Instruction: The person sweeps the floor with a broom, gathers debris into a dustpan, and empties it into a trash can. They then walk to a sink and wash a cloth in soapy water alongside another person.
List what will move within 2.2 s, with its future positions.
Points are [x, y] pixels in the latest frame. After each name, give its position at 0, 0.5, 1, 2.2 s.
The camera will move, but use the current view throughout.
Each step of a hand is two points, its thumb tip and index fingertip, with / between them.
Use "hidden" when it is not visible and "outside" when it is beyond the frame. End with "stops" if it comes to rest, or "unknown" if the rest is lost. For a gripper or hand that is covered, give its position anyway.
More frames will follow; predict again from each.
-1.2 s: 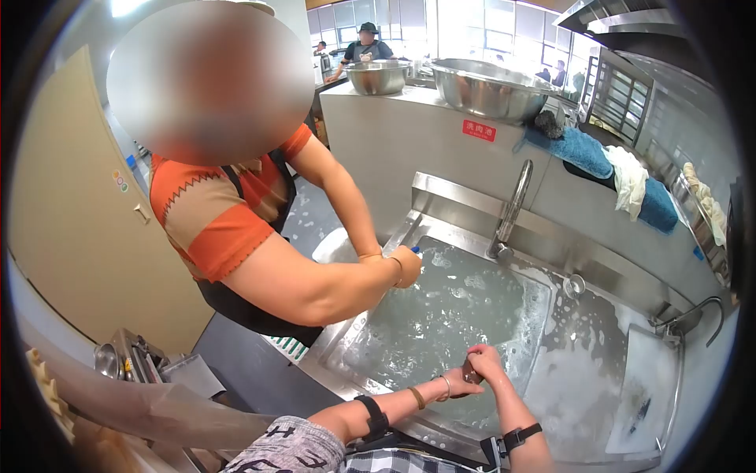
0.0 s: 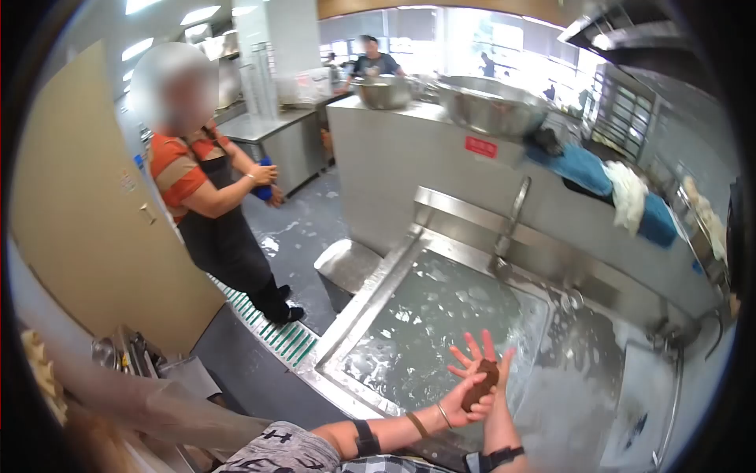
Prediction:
small brown cloth: [481, 385] [465, 381] [447, 401] [463, 379]
left hand: [484, 376]/[492, 389] [477, 389]/[471, 394] [463, 403]/[451, 408] [456, 380]/[458, 370]
right hand: [509, 348]/[486, 334] [463, 353]/[464, 354] [458, 397]/[450, 375] [451, 390]/[455, 384]

